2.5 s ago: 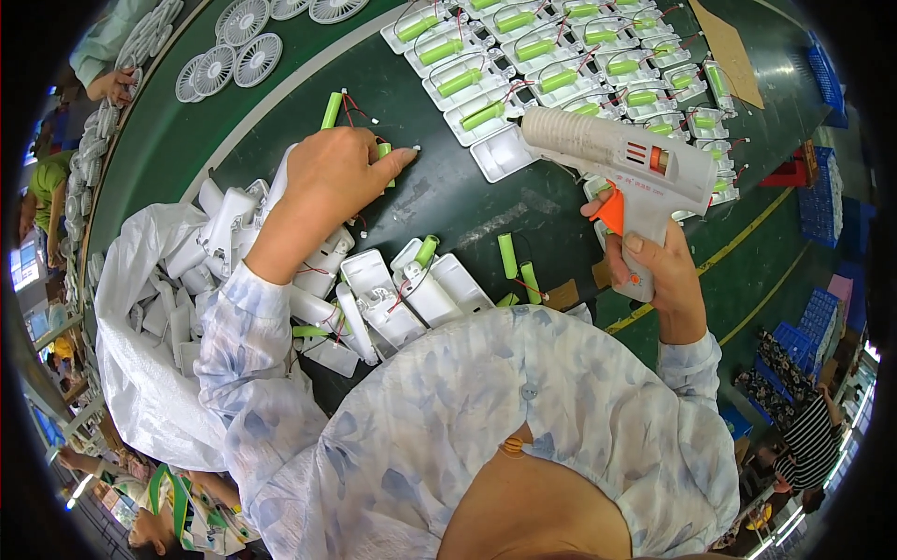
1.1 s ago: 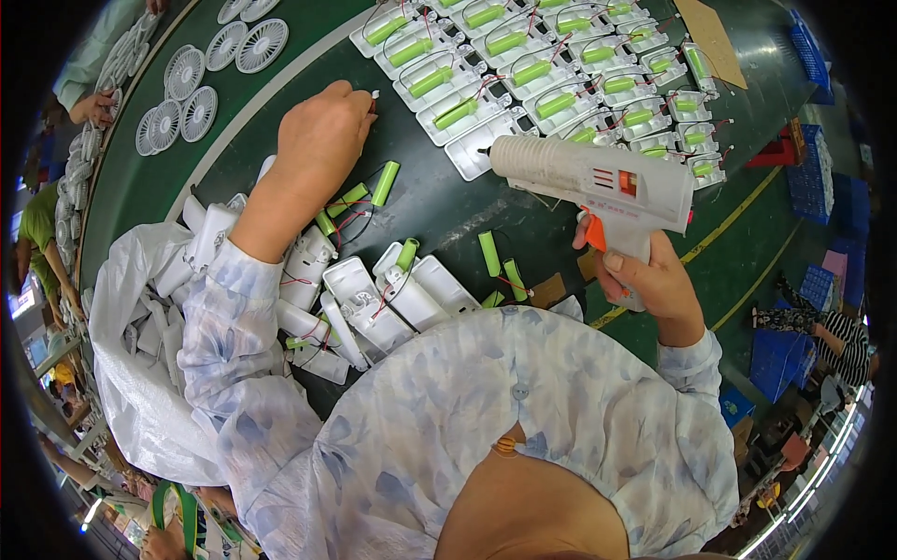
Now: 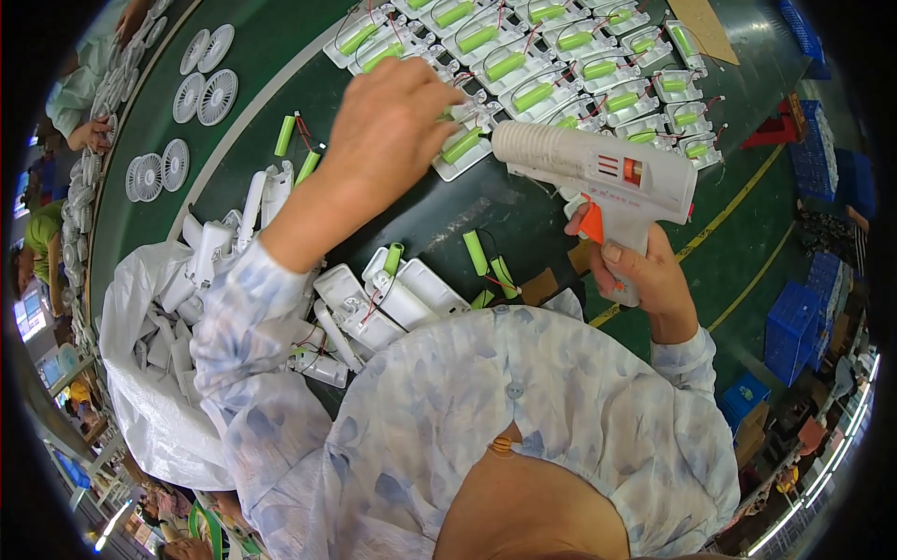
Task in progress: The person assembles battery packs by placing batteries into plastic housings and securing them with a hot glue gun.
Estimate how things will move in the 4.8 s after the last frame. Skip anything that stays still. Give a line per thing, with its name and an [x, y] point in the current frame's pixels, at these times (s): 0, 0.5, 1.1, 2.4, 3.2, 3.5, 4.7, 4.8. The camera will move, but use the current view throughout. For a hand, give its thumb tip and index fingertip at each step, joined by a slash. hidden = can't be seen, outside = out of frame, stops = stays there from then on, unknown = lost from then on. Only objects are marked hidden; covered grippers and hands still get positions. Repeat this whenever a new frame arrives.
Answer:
white hot glue gun with orange trigger: [610, 176] [608, 179] [614, 178] [622, 178] [643, 185] [640, 189] [632, 217] [629, 219]
green battery with wires: [475, 253] [428, 214] [372, 171] [325, 174] stops
green battery with wires: [503, 276] [509, 291] hidden [335, 196] stops
white plastic housing: [433, 287] [433, 287] [433, 287] [449, 235] [484, 178] stops
white plastic housing: [402, 304] [402, 304] [402, 304] [441, 271] [519, 257] [500, 238] [510, 217] [510, 217]
left hand: [450, 126]/[452, 114] [487, 284]/[522, 264] [408, 228]/[408, 225] [421, 287]/[425, 258] [501, 303]/[508, 287] [469, 255]/[472, 240] [437, 291]/[452, 282] [447, 303]/[455, 295]
right hand: [606, 245]/[582, 219] [602, 246]/[586, 238] [616, 250]/[585, 216] [619, 249]/[589, 207] [633, 256]/[601, 216] [629, 258]/[602, 216] [629, 285]/[603, 240] [625, 286]/[602, 248]

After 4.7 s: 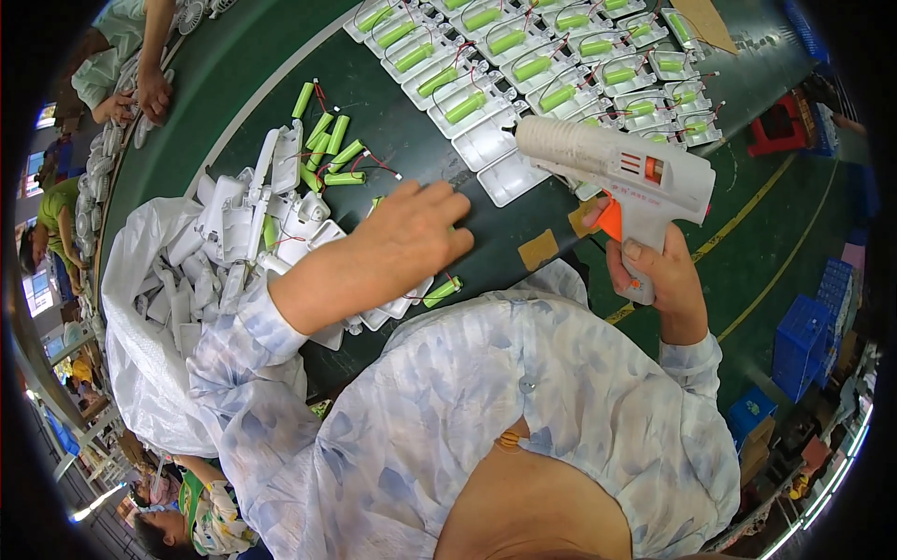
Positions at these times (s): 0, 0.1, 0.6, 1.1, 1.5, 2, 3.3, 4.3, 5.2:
white hot glue gun with orange trigger: [629, 176] [626, 178] [603, 177] [611, 174] [611, 175] [613, 175] [620, 174] [636, 209] [631, 220]
green battery with wires: [376, 206] [376, 206] [376, 206] [376, 206] [376, 206] [376, 206] [376, 206] hidden [510, 186]
left hand: [437, 250]/[452, 242] [447, 262]/[455, 256] [458, 253]/[460, 247] [452, 235]/[446, 231] [430, 221]/[440, 217] [448, 217]/[446, 213] [460, 106]/[468, 90] [413, 257]/[426, 248] [513, 157]/[525, 156]
right hand: [629, 241]/[603, 203] [625, 243]/[602, 210] [604, 242]/[589, 227] [610, 239]/[589, 219] [609, 239]/[586, 217] [610, 242]/[588, 216] [611, 239]/[590, 211] [633, 272]/[610, 235] [632, 278]/[606, 248]

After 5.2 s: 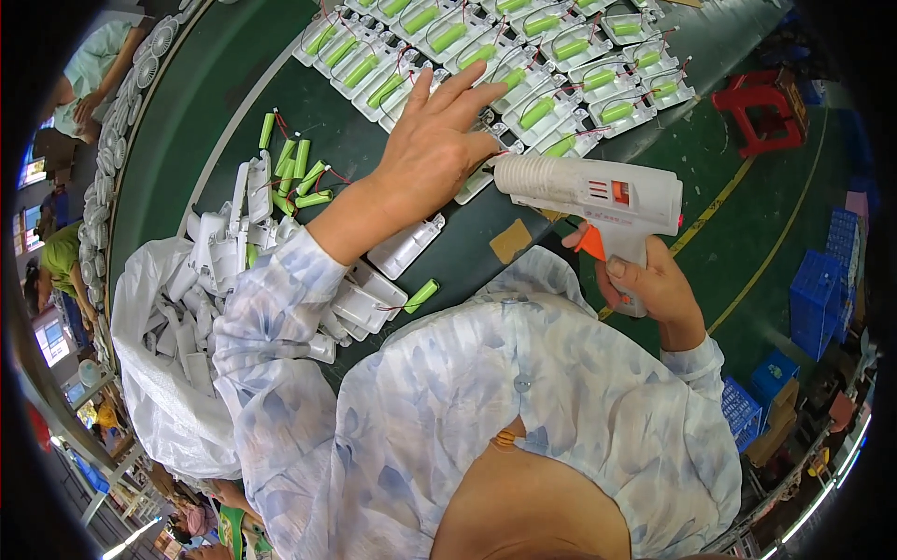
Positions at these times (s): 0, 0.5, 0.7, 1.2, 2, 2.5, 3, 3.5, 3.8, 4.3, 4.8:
white hot glue gun with orange trigger: [604, 197] [608, 187] [611, 190] [616, 190] [608, 172] [596, 174] [594, 176] [595, 181] [573, 176] [535, 191] [501, 205]
white plastic housing: [406, 244] [406, 244] [406, 244] [411, 235] [397, 188] [391, 198] stops
white plastic housing: hidden hidden hidden hidden hidden hidden [416, 249] [420, 223] [416, 233] stops
green battery with wires: [421, 295] [421, 295] [421, 295] [421, 295] [421, 295] [421, 295] [421, 295] [421, 295] [438, 297] [386, 207] [343, 127]
left hand: [473, 152]/[485, 150] [435, 149]/[448, 133] [362, 172]/[370, 154] [398, 241]/[384, 232] [391, 234]/[383, 225] [382, 280]/[380, 277] [402, 292]/[416, 281] [427, 309]/[407, 292] [433, 304]/[422, 292] [333, 145]/[343, 126] [351, 129]/[347, 108]
right hand: [611, 259]/[584, 231] [610, 249]/[587, 224] [611, 252]/[588, 233] [623, 252]/[593, 218] [643, 243]/[589, 208] [627, 245]/[574, 210] [622, 249]/[569, 212] [619, 253]/[568, 213] [600, 252]/[551, 212] [557, 264]/[526, 223] [520, 269]/[508, 240]

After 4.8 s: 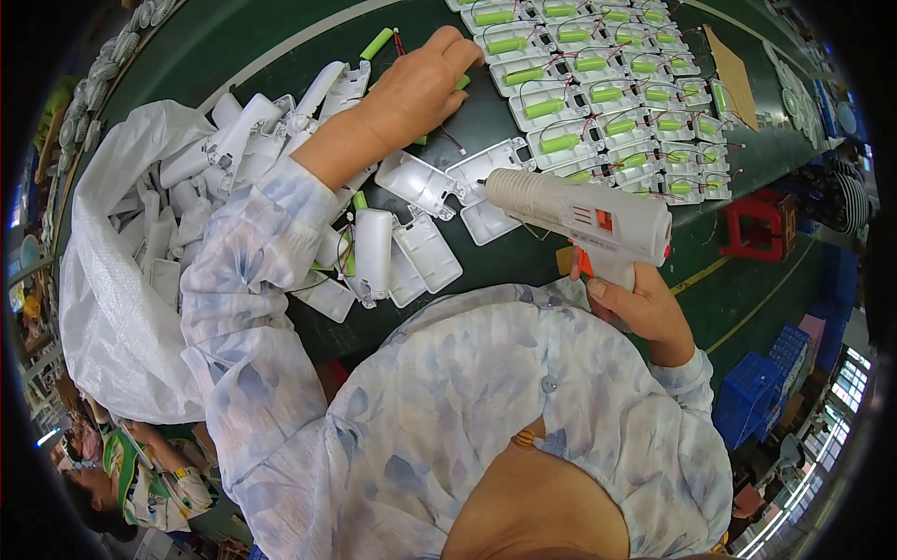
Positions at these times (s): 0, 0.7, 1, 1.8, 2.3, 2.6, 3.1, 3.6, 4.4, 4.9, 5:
white hot glue gun with orange trigger: [590, 223] [605, 230] [609, 241] [605, 218] [604, 226] [603, 229] [617, 246] [592, 269] [590, 270] [582, 254] [582, 250]
green battery with wires: [461, 83] [493, 142] [486, 174] stops
green battery with wires: hidden hidden hidden hidden hidden [471, 106] [443, 120] [458, 133] [489, 161] [463, 146] [460, 144]
left hand: [461, 89]/[472, 68] [502, 113]/[499, 108] [492, 160]/[492, 151] [449, 114]/[450, 106] [425, 130]/[438, 118] [443, 87]/[443, 84] [462, 94]/[452, 77] [456, 93]/[451, 83] [493, 129]/[494, 120] [461, 108]/[461, 105] [461, 123]/[459, 116]
right hand: [593, 282]/[579, 254] [604, 292]/[586, 241] [611, 302]/[589, 259] [598, 279]/[587, 253] [598, 286]/[590, 259] [600, 289]/[586, 232] [612, 308]/[599, 263] [596, 325]/[588, 274] [591, 330]/[585, 269] [584, 313]/[575, 263] [582, 305]/[570, 259]

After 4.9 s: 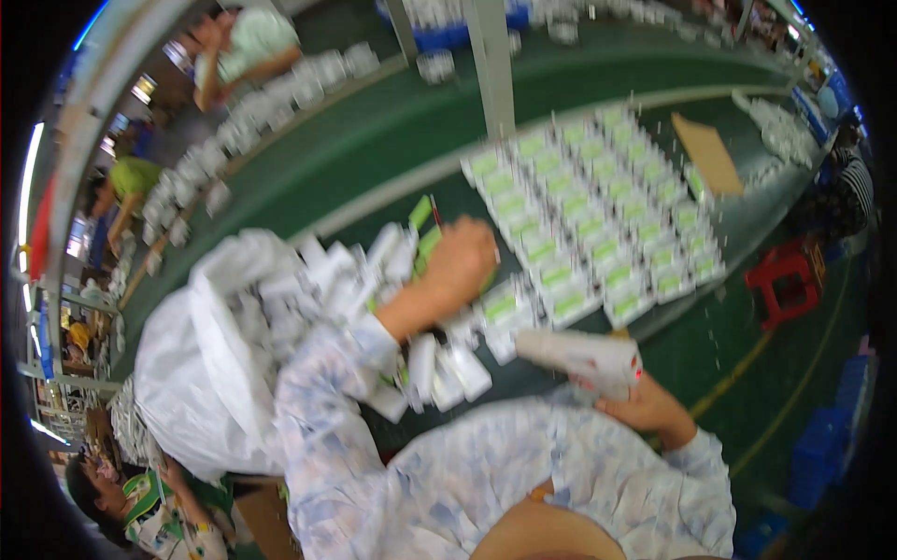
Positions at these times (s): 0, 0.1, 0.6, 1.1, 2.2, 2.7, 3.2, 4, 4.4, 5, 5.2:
white hot glue gun with orange trigger: [589, 361] [587, 358] [594, 337] [592, 335] [592, 326] [593, 339] [613, 361] [604, 351] [595, 358] [598, 350] [602, 350]
translucent glue stick: hidden hidden hidden hidden [376, 76] [705, 220] [765, 309] [752, 349] [747, 353] [744, 344] [743, 340]
left hand: [487, 260]/[487, 257] [489, 271]/[487, 266] [375, 58]/[380, 52] [138, 5]/outside [440, 156]/[439, 137] [671, 304]/[664, 288] [662, 331]/[651, 311] [470, 265]/[458, 267] [483, 283]/[470, 279] [482, 284]/[466, 262] [488, 281]/[486, 271]
right hand: [596, 409]/[585, 370] [592, 402]/[579, 367] [605, 389]/[583, 358] [608, 386]/[584, 349] [603, 379]/[583, 357] [599, 385]/[591, 371] [602, 386]/[592, 365] [611, 400]/[599, 359] [606, 402]/[593, 370] [608, 395]/[592, 362] [608, 398]/[597, 355]

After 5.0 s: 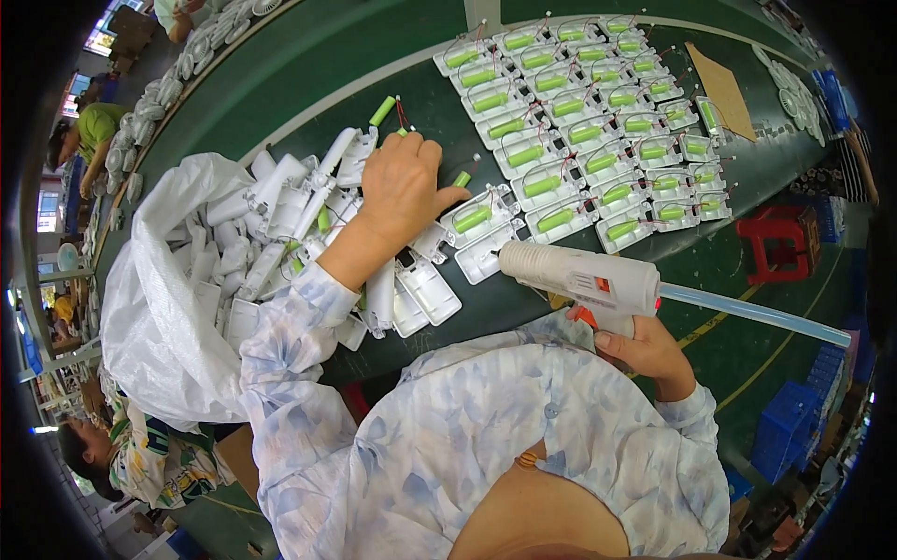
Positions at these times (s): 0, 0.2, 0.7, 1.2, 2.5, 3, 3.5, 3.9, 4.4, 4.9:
white hot glue gun with orange trigger: [590, 281] [592, 281] [597, 275] [608, 293] [598, 293] [587, 300] [601, 293] [685, 256] [695, 253] [692, 248]
translucent glue stick: [754, 311] [749, 303] [749, 304] [749, 324] [752, 341] [743, 351] [746, 323] [771, 318] [778, 331] [776, 325]
white plastic housing: [476, 217] [476, 217] [476, 217] [476, 217] [476, 217] [476, 217] [481, 223] [479, 232] [568, 272] [574, 263]
white plastic housing: [485, 256] [485, 256] [485, 256] [485, 256] [485, 256] [485, 256] [492, 261] [498, 261] [578, 308] [591, 312]
green battery with wires: [472, 217] [472, 217] [472, 217] [472, 217] [472, 217] [472, 217] [476, 224] [473, 232] [564, 271] [570, 262]
green battery with wires: [460, 182] [459, 181] [458, 179] [498, 260] [486, 255] [486, 255] [486, 257] [486, 260] [564, 305] [578, 310]
left hand: [457, 193]/[439, 168] [464, 190]/[463, 178] [453, 157]/[454, 149] [486, 250]/[500, 243] [458, 288]/[464, 275] [460, 284]/[462, 272] [454, 272]/[454, 269] [446, 273]/[455, 267] [523, 313]/[535, 304] [537, 320]/[544, 314]
right hand: [598, 337]/[581, 294] [596, 338]/[586, 285] [596, 332]/[585, 286] [610, 349]/[594, 300] [597, 343]/[590, 331] [588, 352]/[580, 304] [605, 345]/[590, 297] [672, 320]/[646, 274] [681, 315]/[657, 266] [679, 313]/[654, 262]

